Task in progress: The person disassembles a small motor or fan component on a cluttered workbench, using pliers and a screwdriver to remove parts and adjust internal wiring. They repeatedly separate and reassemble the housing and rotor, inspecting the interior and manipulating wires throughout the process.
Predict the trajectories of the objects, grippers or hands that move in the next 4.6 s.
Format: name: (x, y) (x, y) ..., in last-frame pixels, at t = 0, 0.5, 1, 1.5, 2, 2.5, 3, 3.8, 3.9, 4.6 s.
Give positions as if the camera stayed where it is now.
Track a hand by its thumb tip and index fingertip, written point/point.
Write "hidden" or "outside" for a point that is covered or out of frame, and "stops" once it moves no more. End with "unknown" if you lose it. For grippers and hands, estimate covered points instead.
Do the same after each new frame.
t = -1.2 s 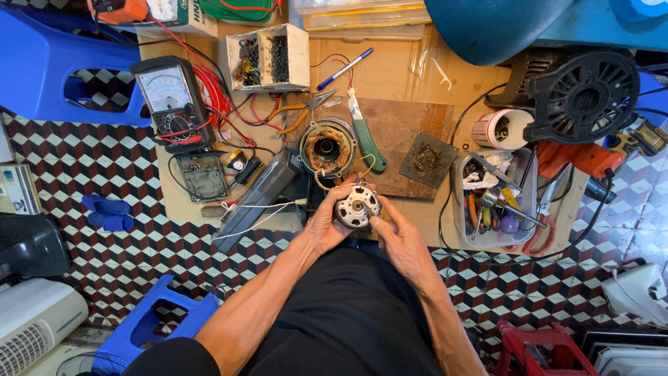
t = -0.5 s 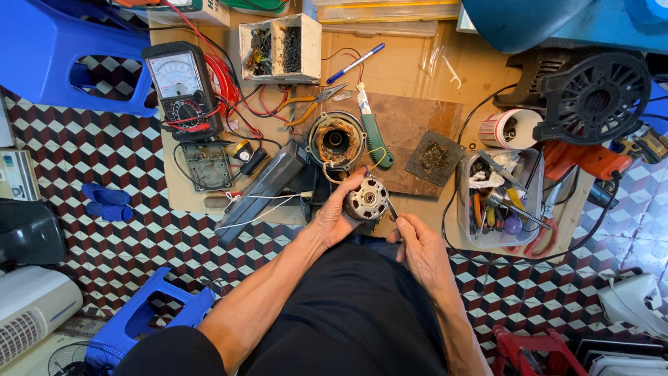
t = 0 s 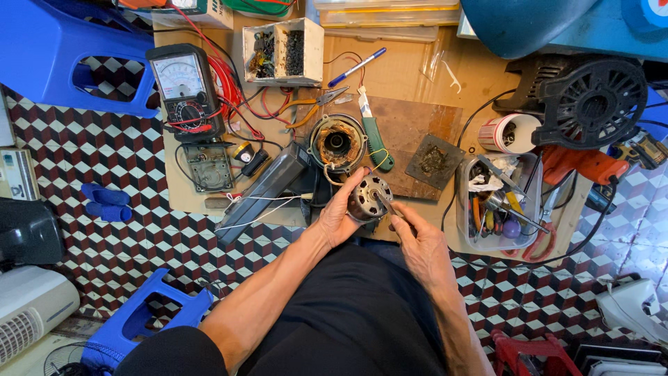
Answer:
round metal motor part with perforated end cap: (369, 198) (371, 197) (372, 199) (368, 206) (369, 201) (369, 199) (367, 199) (365, 198) (364, 199) (382, 177)
slim metal blade tool with brown handle: (390, 208) (385, 200) (386, 201) (398, 228) (397, 221) (387, 221) (383, 221) (413, 204) (413, 203) (447, 185)
left hand: (358, 172)/(370, 172) (359, 168)/(372, 172) (363, 169)/(377, 172) (364, 183)/(379, 176) (362, 173)/(377, 171) (359, 169)/(373, 172) (357, 169)/(372, 175) (353, 173)/(367, 176) (354, 172)/(370, 177) (383, 163)/(384, 164)
right hand: (395, 220)/(394, 206) (391, 209)/(389, 196) (393, 209)/(392, 196) (390, 214)/(388, 232) (409, 234)/(397, 253) (399, 235)/(398, 242) (394, 235)/(389, 242) (417, 217)/(416, 210) (417, 214)/(416, 204) (443, 200)/(444, 202)

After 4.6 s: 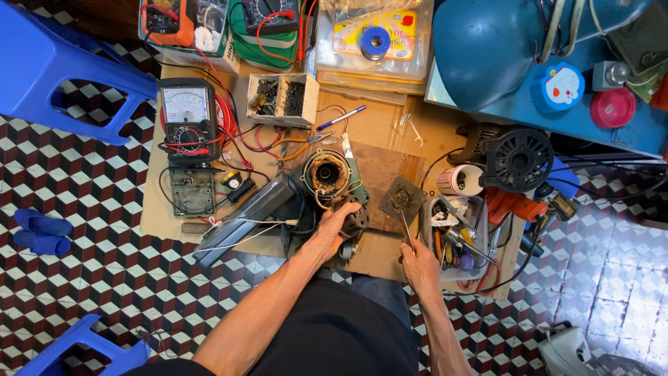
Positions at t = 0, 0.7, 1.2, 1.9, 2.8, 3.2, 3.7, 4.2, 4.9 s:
round metal motor part with perforated end cap: (353, 219) (338, 192) (336, 194) (345, 197) (373, 204) (353, 210) (341, 214) (339, 213) (328, 214)
slim metal blade tool with brown handle: (407, 231) (389, 201) (385, 209) (266, 279) (253, 278) (352, 329) (354, 285) (357, 245) (345, 248)
long flat file with orange handle: hidden hidden hidden hidden (258, 261) (347, 302) (370, 248) (363, 232) (349, 229)
green utility knife: (354, 174) (354, 174) (354, 174) (354, 174) (354, 174) (354, 174) (354, 174) (340, 148) (330, 146)
left hand: (354, 207)/(355, 209) (340, 180)/(332, 173) (335, 180)/(328, 174) (342, 174)/(348, 186) (371, 179)/(375, 187) (354, 188)/(356, 198) (335, 194)/(347, 201) (333, 195)/(341, 201) (320, 195)/(328, 199)
right hand: (405, 243)/(404, 246) (392, 216)/(392, 216) (394, 228)/(395, 224) (296, 272)/(293, 259) (275, 274)/(272, 253) (366, 355)/(374, 325) (374, 281)/(384, 270) (367, 255)/(375, 245) (361, 255)/(364, 249)

